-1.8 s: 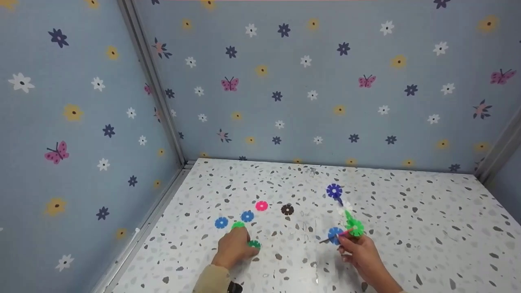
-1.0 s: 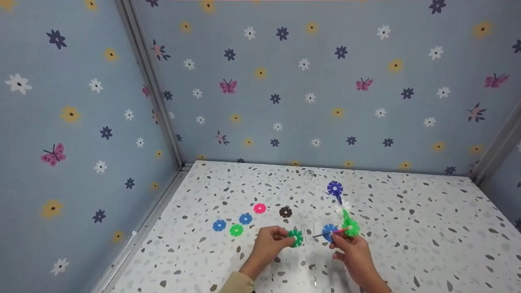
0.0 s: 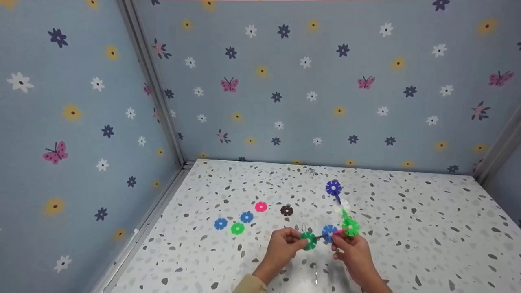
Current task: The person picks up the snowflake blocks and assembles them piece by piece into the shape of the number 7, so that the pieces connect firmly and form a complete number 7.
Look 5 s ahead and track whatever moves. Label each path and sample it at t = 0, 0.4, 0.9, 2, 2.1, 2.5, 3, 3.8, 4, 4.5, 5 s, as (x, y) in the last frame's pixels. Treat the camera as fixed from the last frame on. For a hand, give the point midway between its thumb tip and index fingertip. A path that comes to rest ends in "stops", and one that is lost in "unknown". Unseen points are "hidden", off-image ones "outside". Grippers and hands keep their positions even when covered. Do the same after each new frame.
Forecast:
multicolored snowflake block assembly: (349, 224) (350, 223) (355, 225) (362, 225) (361, 225) (358, 223) (360, 223) (358, 225) (361, 223) (365, 218) (372, 219)
dark green snowflake block: (308, 240) (312, 241) (317, 240) (324, 241) (323, 241) (319, 238) (320, 234) (319, 240) (323, 240) (329, 237) (336, 235)
light green snowflake block: (238, 228) (238, 228) (238, 228) (237, 226) (237, 227) (262, 229) (298, 235) (306, 243) (311, 244) (317, 243) (326, 240)
left hand: (300, 235) (304, 236) (308, 235) (233, 223) (233, 224) (257, 222) (289, 230) (300, 242) (304, 243) (310, 241) (285, 226)
right hand: (326, 230) (326, 231) (330, 232) (337, 233) (336, 232) (333, 231) (334, 227) (334, 232) (336, 230) (323, 234) (331, 232)

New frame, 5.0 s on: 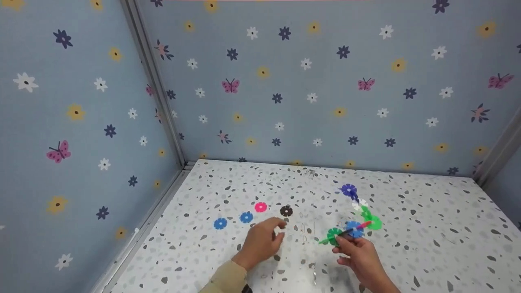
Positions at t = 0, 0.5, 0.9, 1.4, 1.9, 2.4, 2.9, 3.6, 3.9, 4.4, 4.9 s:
multicolored snowflake block assembly: (371, 220) (379, 221) (379, 222) (376, 221) (380, 222) (377, 224) (378, 226) (377, 219) (382, 221) stops
blue snowflake block: (221, 223) (223, 223) (225, 223) (246, 221) (284, 230) (304, 237) (306, 235) (313, 242) (317, 237) stops
left hand: (284, 226) (223, 212) (218, 219) (240, 216) (277, 224) (296, 232) (299, 230) (305, 236) (302, 225) (281, 209) (281, 208)

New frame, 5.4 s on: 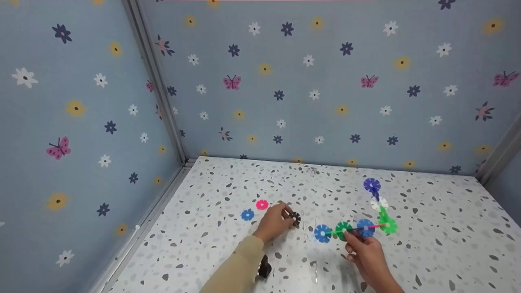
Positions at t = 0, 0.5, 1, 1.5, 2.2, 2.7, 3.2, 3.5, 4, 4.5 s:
dark brown snowflake block: (294, 217) (304, 229) (309, 235) (312, 240) (312, 242) (316, 236) stops
blue snowflake block: (247, 214) (247, 214) (247, 214) (247, 214) (247, 214) (247, 214) (247, 214) (247, 214) (253, 214) (283, 223)
left hand: (287, 213) (295, 227) (300, 233) (304, 238) (306, 240) (288, 224) (247, 207) (247, 209) (250, 210) (278, 216)

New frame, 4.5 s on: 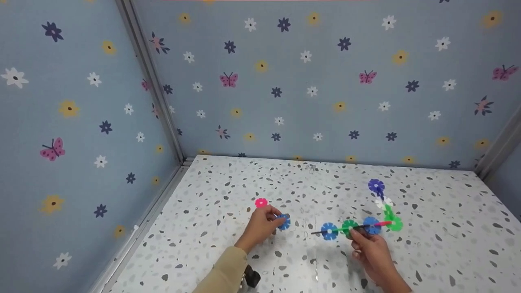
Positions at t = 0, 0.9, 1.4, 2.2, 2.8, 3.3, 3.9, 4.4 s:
multicolored snowflake block assembly: (392, 220) (392, 222) (398, 221) (382, 187) (369, 176) (363, 176) (361, 178) (365, 182)
dark green snowflake block: (349, 229) (349, 228) (352, 227) (353, 214) (353, 212) (350, 214) stops
light green snowflake block: (339, 230) (339, 229) (341, 228) (345, 222) (349, 223) (345, 225) stops
blue snowflake block: (329, 232) (328, 230) (330, 229) (337, 227) (344, 231) (340, 233) (335, 232) (337, 229)
dark brown snowflake block: (317, 233) (317, 230) (320, 231) (329, 235) (339, 242) (337, 245) (331, 242) (331, 239)
blue snowflake block: (282, 221) (304, 230) (309, 231) (321, 240) (335, 250) (333, 254) (326, 252) (325, 247)
pink snowflake block: (260, 203) (260, 203) (260, 203) (260, 203) (260, 203) (260, 203) (264, 206) (278, 215)
left hand: (277, 214) (296, 223) (301, 226) (312, 238) (284, 217) (253, 198) (258, 201) (272, 209)
right hand: (343, 226) (343, 225) (347, 224) (331, 226) (339, 229) (336, 233) (332, 231) (332, 228)

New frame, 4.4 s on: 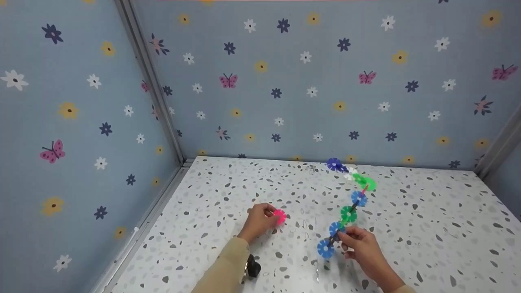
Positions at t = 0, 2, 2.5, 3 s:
multicolored snowflake block assembly: (366, 183) hidden (343, 181) (317, 199)
dark green snowflake block: (348, 214) hidden (340, 218) (324, 230)
light green snowflake block: (343, 223) hidden (338, 228) (325, 239)
blue snowflake block: (337, 230) hidden (335, 237) (325, 249)
dark brown snowflake block: (331, 240) hidden (335, 251) (327, 260)
blue snowflake block: (326, 248) hidden (332, 262) (327, 270)
pink snowflake block: (278, 216) (316, 249) (330, 278) (330, 282)
left hand: (272, 210) (311, 248) (295, 203) (278, 187)

